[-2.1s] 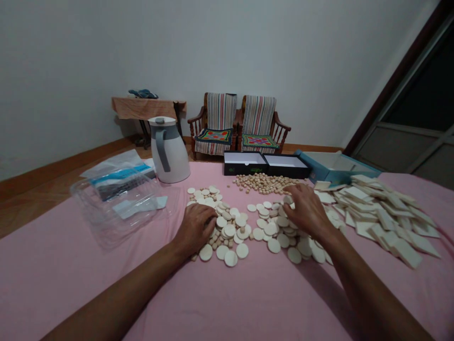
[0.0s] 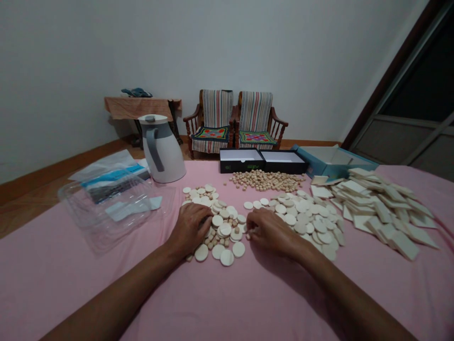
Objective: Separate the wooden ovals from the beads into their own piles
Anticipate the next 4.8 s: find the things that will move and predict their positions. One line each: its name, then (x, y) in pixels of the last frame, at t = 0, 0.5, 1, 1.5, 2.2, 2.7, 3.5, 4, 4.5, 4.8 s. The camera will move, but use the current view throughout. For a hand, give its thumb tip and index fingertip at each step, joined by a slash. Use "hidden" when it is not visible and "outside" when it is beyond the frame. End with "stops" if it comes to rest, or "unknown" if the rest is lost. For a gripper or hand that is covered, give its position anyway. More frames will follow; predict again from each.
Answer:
right hand: (255, 231)/(250, 231) (259, 210)/(252, 202) (251, 217)/(247, 211) (251, 226)/(246, 222) (277, 203)/(273, 196) (235, 230)/(234, 237) (240, 224)/(236, 228) (252, 209)/(244, 201) (244, 221)/(241, 227) (248, 219)/(245, 221)

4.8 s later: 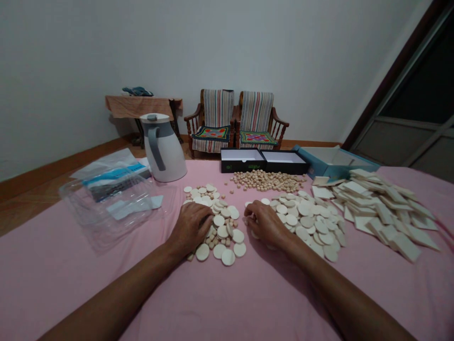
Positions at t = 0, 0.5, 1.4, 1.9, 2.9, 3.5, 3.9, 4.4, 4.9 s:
pale wooden oval: hidden hidden hidden hidden (232, 228) (232, 228) (232, 228) (237, 228) (283, 194)
small wooden bead: (232, 192) (232, 192) (224, 181) hidden hidden hidden hidden hidden hidden
left hand: (212, 218)/(216, 217) (221, 197)/(225, 194) (228, 181)/(226, 175) (227, 179)/(230, 175) (209, 215)/(213, 213) stops
right hand: (249, 219)/(246, 221) (256, 205)/(248, 195) (259, 209)/(252, 204) (253, 216)/(247, 213) (282, 196)/(280, 191) (242, 233)/(239, 227) (268, 205)/(265, 200) (239, 231)/(233, 226) (283, 196)/(282, 193)

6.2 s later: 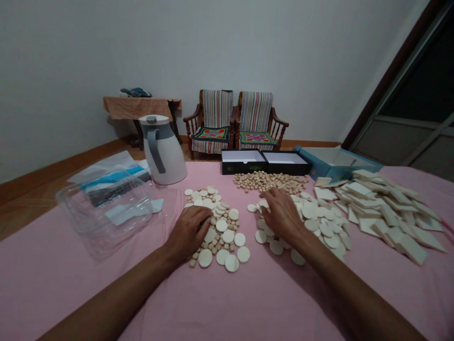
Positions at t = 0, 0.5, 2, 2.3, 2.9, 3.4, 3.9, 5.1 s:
pale wooden oval: (240, 240) (240, 240) (266, 207) hidden hidden hidden hidden hidden
pale wooden oval: (233, 214) (233, 214) (233, 214) (233, 214) (235, 213) (260, 204) hidden hidden
right hand: (266, 207)/(259, 200) (239, 228)/(228, 218) (264, 206)/(262, 208) (249, 212)/(241, 205) (236, 220)/(234, 222) (260, 208)/(255, 201) (228, 244)/(226, 241) (247, 229)/(242, 227)

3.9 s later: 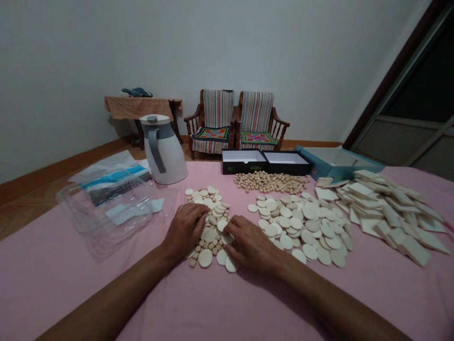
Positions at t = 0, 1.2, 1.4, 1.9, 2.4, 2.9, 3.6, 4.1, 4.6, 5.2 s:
small wooden bead: hidden (240, 225) (249, 209) (249, 186) hidden hidden hidden hidden hidden hidden
small wooden bead: hidden hidden (238, 227) (238, 227) (235, 224) (252, 189) hidden hidden hidden hidden
right hand: (228, 244)/(226, 241) (247, 229)/(242, 227) (254, 212)/(248, 212) (254, 188)/(249, 187) (241, 224)/(234, 224) (254, 195)/(248, 190) (246, 207)/(241, 206) (232, 215)/(228, 216) (249, 197)/(241, 192) (233, 212)/(227, 212)

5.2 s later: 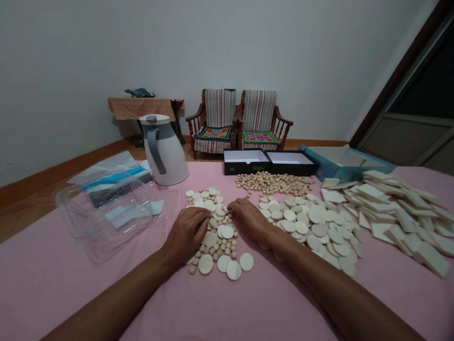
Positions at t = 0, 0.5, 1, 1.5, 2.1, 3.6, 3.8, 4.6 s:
pale wooden oval: hidden (231, 210) (231, 210) (232, 210) (259, 207) hidden hidden hidden
right hand: (234, 214)/(228, 215) (263, 202)/(264, 209) (238, 217)/(233, 220) (238, 212)/(229, 212) (260, 214)/(254, 206) (263, 178)/(262, 174) (247, 181)/(244, 181) (260, 212)/(252, 206)

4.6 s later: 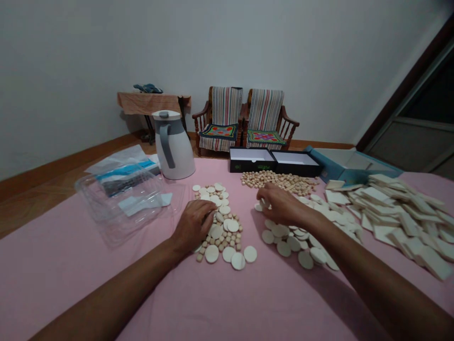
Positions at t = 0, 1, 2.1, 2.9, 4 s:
right hand: (264, 208)/(257, 202) (277, 221)/(269, 214) (249, 217)/(245, 216) (244, 218)/(239, 218) (250, 214)/(248, 213)

